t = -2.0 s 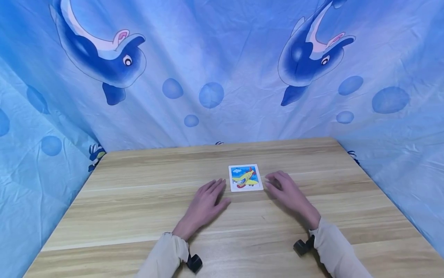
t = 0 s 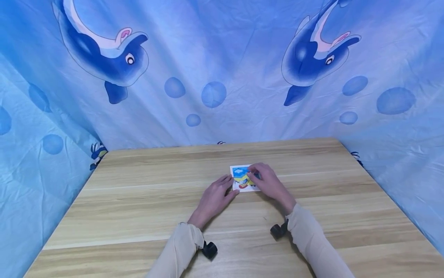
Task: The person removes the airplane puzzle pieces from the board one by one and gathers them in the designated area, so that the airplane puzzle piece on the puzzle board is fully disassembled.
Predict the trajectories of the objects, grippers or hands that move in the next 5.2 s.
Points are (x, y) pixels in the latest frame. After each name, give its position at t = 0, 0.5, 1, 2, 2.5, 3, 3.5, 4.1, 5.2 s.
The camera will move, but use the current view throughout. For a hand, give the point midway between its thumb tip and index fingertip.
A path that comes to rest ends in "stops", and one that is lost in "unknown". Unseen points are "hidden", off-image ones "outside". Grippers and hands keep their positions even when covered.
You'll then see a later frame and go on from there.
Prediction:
blue puzzle piece with white cloud: (237, 171) (237, 171) (237, 171) (237, 171) (237, 172) (237, 171) (236, 170) (238, 168) (270, 170)
right hand: (244, 173) (236, 172) (233, 172) (233, 170) (233, 169) (233, 169) (232, 169) (235, 167) (268, 168)

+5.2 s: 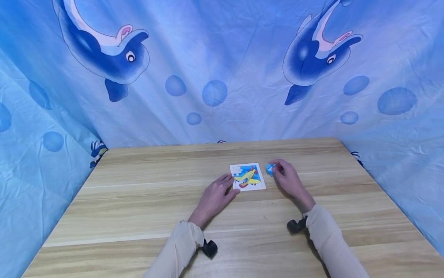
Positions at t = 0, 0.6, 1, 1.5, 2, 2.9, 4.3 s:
right hand: (269, 168) (274, 170) (274, 170) (274, 170) (274, 167) (248, 169) (240, 169)

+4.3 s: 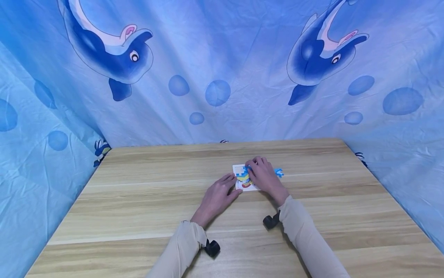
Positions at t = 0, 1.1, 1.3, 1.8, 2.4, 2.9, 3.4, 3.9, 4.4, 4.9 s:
blue sky puzzle piece: (247, 170) (247, 170) (247, 169) (248, 170) (247, 168) (247, 168) (248, 168) (253, 167) (265, 168) (276, 168)
right hand: (243, 169) (243, 168) (243, 168) (244, 168) (246, 166) (245, 167) (245, 167) (252, 165) (265, 167) (278, 167)

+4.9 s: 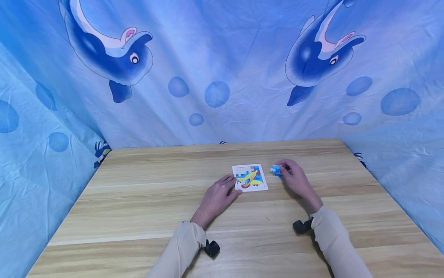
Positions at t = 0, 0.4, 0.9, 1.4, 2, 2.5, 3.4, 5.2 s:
blue sky puzzle piece: (275, 168) (285, 170) (291, 171) (291, 172) (291, 172) (290, 173) hidden (293, 172)
right hand: (277, 167) (286, 167) (292, 169) (293, 170) (291, 170) (292, 170) (284, 167) (255, 169)

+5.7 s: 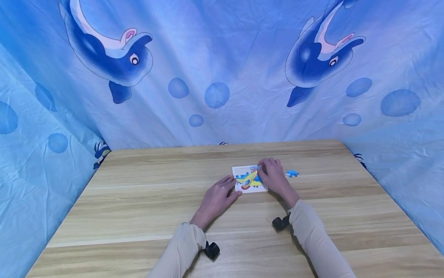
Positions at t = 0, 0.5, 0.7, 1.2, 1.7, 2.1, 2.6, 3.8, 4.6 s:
puzzle piece with red and yellow airplane tail: (255, 170) (255, 169) (255, 169) (257, 169) (266, 169) (276, 169) (288, 171) (308, 172) (307, 173)
right hand: (255, 168) (254, 167) (254, 166) (256, 166) (266, 165) (275, 166) (288, 167) (308, 170) (306, 172)

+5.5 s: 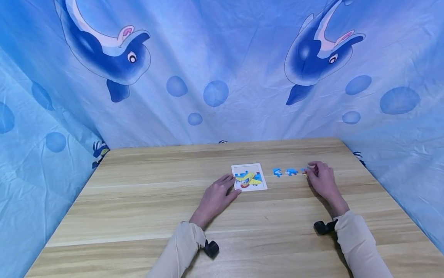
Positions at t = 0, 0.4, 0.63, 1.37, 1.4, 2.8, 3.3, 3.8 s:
right hand: (306, 167) (298, 166) (289, 167) (266, 168) (265, 168) (239, 176) stops

